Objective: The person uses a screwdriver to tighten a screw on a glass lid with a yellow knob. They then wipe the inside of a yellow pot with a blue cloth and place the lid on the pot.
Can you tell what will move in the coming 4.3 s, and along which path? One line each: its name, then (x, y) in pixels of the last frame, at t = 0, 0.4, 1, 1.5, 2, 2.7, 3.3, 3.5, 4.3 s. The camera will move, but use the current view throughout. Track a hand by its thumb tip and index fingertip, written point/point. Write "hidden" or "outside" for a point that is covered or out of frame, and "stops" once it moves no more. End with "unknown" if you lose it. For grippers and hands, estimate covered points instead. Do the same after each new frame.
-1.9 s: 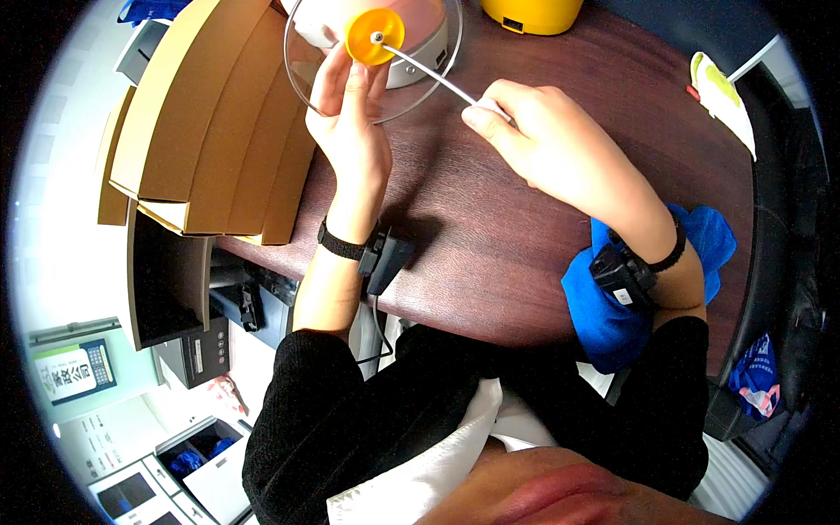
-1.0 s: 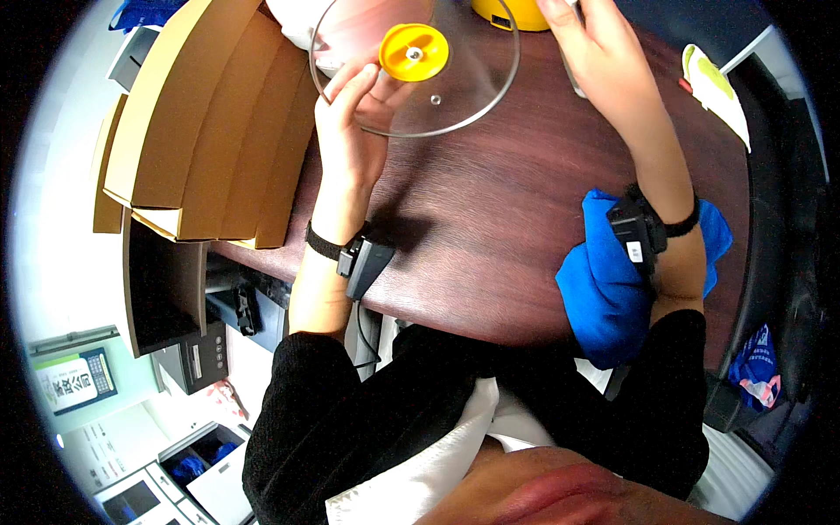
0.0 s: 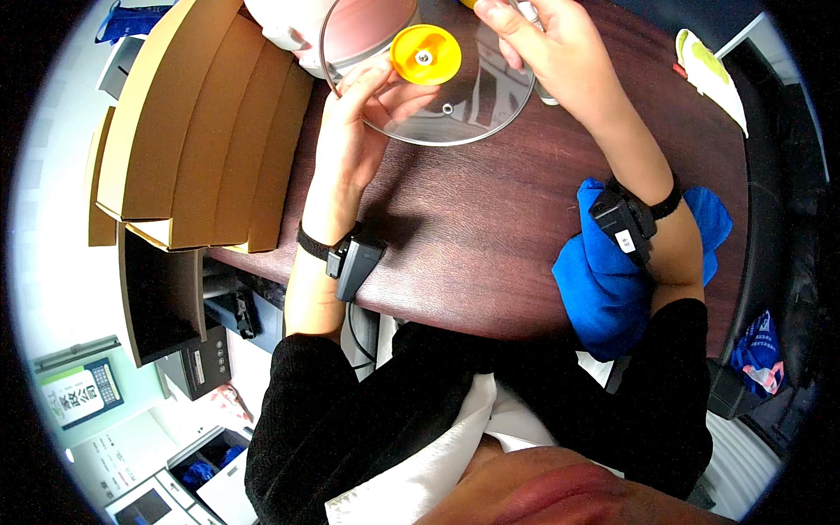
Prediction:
glass lid with yellow knob: (427, 55) (426, 58) (424, 57) (398, 45) (381, 46) (463, 108) (462, 101) (463, 99) (462, 116)
screwdriver with gray and white handle: (525, 12) (527, 11) (526, 10) (544, 1) (507, 17) (570, 107) (546, 138) (547, 137) (544, 165)
left hand: (376, 61)/(400, 56) (379, 65)/(398, 59) (386, 68)/(402, 56) (366, 63)/(377, 48) (351, 65)/(363, 54) (435, 96)/(442, 97) (443, 95)/(444, 92) (442, 95)/(445, 92) (450, 96)/(449, 102)
right hand: (478, 4)/(485, 20) (479, 4)/(487, 20) (480, 5)/(488, 21) (524, 10)/outside (509, 32)/outside (583, 115)/(578, 100) (568, 153)/(561, 138) (570, 152)/(562, 138) (557, 179)/(548, 169)

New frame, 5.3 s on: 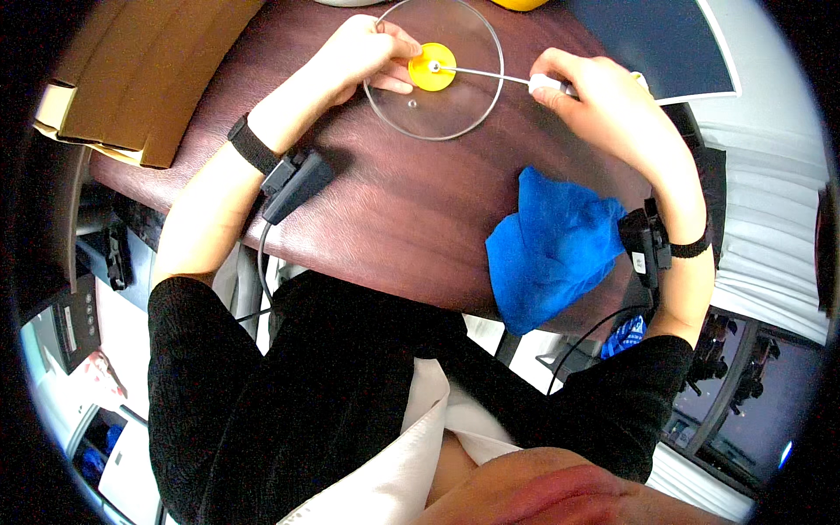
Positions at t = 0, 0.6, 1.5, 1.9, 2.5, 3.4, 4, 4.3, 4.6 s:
glass lid with yellow knob: (433, 67) (434, 81) stops
screwdriver with gray and white handle: (522, 81) (520, 73) (530, 90) (522, 97) (518, 94) (517, 89) (516, 103) (513, 134) (522, 120)
left hand: (418, 49)/(421, 54) (425, 59)/(426, 66) (425, 62)/(426, 67) stops
right hand: (538, 89)/(545, 81) (539, 78)/(541, 63) (545, 106)/(551, 93) (542, 112)/(544, 94) (544, 111)/(543, 88) (544, 108)/(541, 82) (525, 109)/(531, 107) (514, 126)/(501, 145) (524, 126)/(513, 134)

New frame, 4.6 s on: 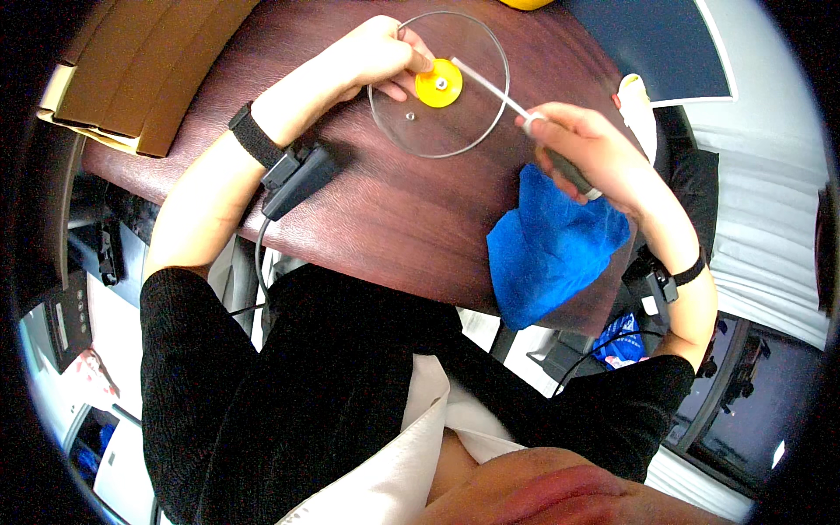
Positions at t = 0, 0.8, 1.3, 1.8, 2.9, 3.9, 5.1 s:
glass lid with yellow knob: (438, 83) (438, 83) (437, 82) (482, 49) (490, 31) (468, 27) (468, 48)
screwdriver with gray and white handle: (528, 118) (521, 113) (522, 110) (602, 67) (634, 33) (596, 33) (559, 50)
left hand: (430, 62)/(430, 66) (431, 63)/(431, 66) (432, 62)/(431, 66) (446, 29)/(463, 34) outside/(497, 16) outside/(493, 3) outside/(483, 37)
right hand: (531, 124)/(518, 132) (540, 133)/(537, 113) (538, 129)/(538, 117) (589, 94)/(597, 84) (607, 42)/(591, 27) (566, 43)/(563, 29) (531, 69)/(533, 55)

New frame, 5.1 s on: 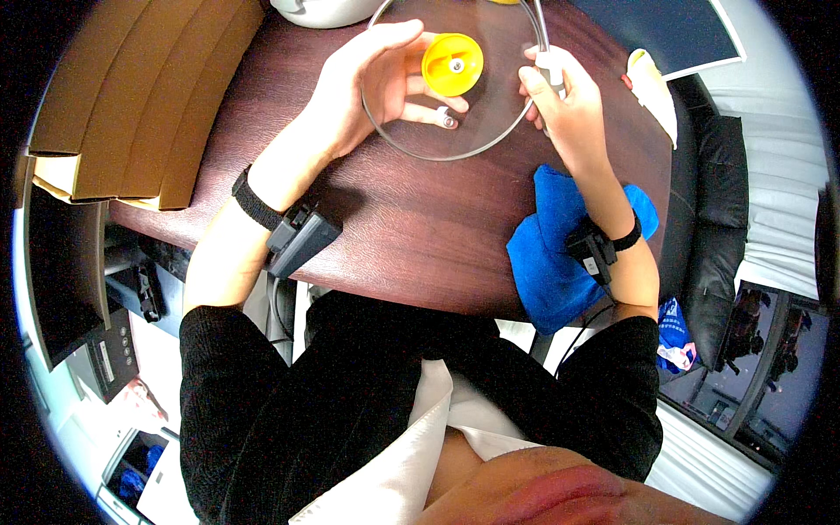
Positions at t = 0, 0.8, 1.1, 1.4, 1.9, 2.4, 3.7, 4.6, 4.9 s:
glass lid with yellow knob: (453, 64) (451, 65) (451, 65) (452, 70) (447, 60) (449, 50) (431, 36) (429, 39) (442, 42)
screwdriver with gray and white handle: (546, 47) (546, 49) (545, 50) (540, 54) (565, 70) (569, 71) (542, 86) (582, 73) (560, 64)
left hand: (404, 19)/(466, 50) (400, 24)/(471, 52) (398, 31)/(470, 50) (398, 46)/(472, 53) (385, 38)/(464, 36) (380, 26)/(469, 25) (381, 55)/(447, 10) (364, 49)/(440, 11) (368, 32)/(460, 14)
right hand: (521, 72)/(522, 56) (522, 74)/(524, 59) (520, 76)/(524, 59) (521, 77)/(524, 64) (561, 100)/(566, 78) (568, 105)/(569, 72) (566, 120)/(574, 109) (586, 109)/(597, 103) (539, 75)/(520, 68)

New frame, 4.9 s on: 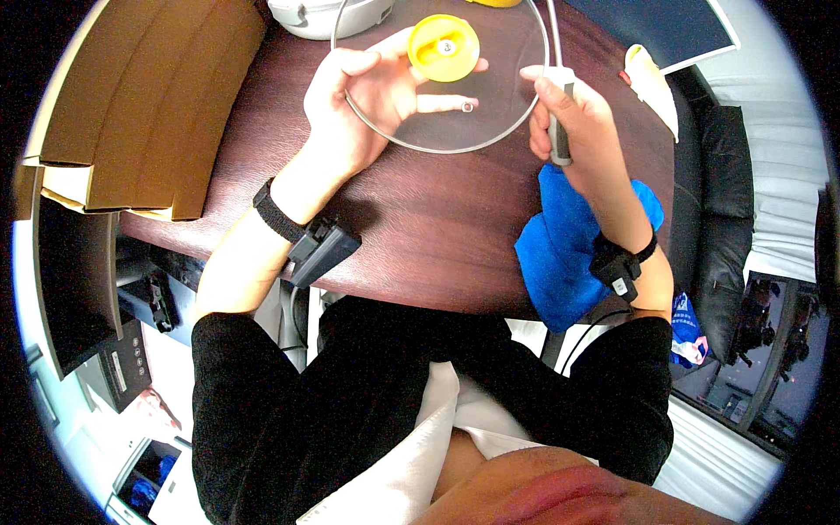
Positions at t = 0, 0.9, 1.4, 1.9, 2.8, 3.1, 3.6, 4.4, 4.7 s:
glass lid with yellow knob: (442, 50) (444, 51) (443, 52) (441, 56) (434, 52) (433, 53) (436, 54) (403, 33) (403, 32)
screwdriver with gray and white handle: (558, 66) (564, 64) (560, 67) (544, 60) (544, 87) (545, 88) (545, 86) (488, 112) (530, 70)
left hand: (372, 43)/(458, 22) (389, 49)/(468, 25) (390, 50)/(467, 28) (389, 55)/(463, 35) (389, 61)/(458, 34) (389, 59)/(458, 35) (384, 63)/(455, 35) (382, 70)/(409, 9) (363, 53)/(418, 10)
right hand: (538, 78)/(520, 71) (531, 85)/(520, 77) (529, 87)/(517, 80) (529, 80)/(528, 80) (561, 117)/(577, 110) (560, 118)/(580, 110) (560, 115)/(583, 108) (480, 126)/(483, 161) (531, 101)/(554, 99)

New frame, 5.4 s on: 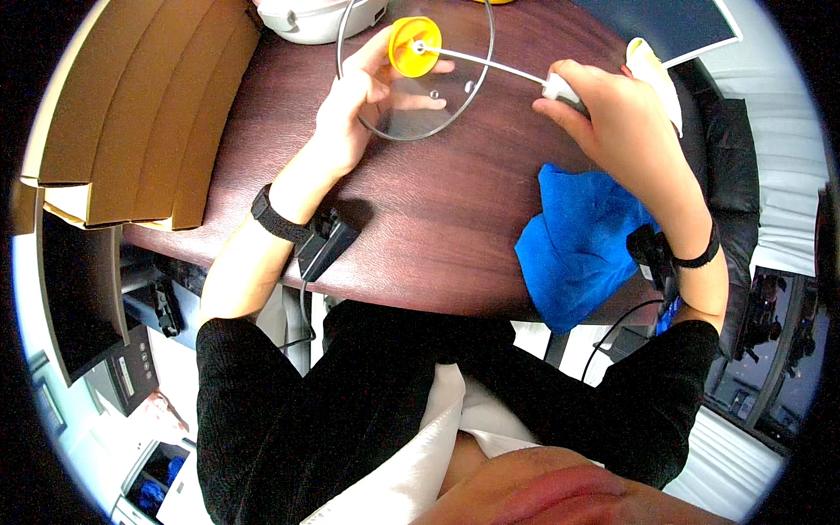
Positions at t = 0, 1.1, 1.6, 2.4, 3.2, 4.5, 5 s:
glass lid with yellow knob: (415, 49) (408, 42) (417, 52) (416, 53) (436, 74) (427, 71) (411, 44)
screwdriver with gray and white handle: (525, 76) (506, 92) (527, 72) (490, 131) (540, 102) (508, 119) (493, 112)
left hand: (381, 81)/(429, 25) (373, 68)/(411, 20) (364, 66)/(437, 23) (393, 82)/(428, 25) (387, 70)/(456, 52) (401, 97)/(439, 44) (387, 73)/(415, 15)
right hand: (539, 105)/(567, 93) (512, 119)/(536, 129) (541, 102)/(571, 91) (487, 144)/(486, 177) (556, 134)/(580, 118) (512, 137)/(532, 165) (500, 117)/(496, 152)

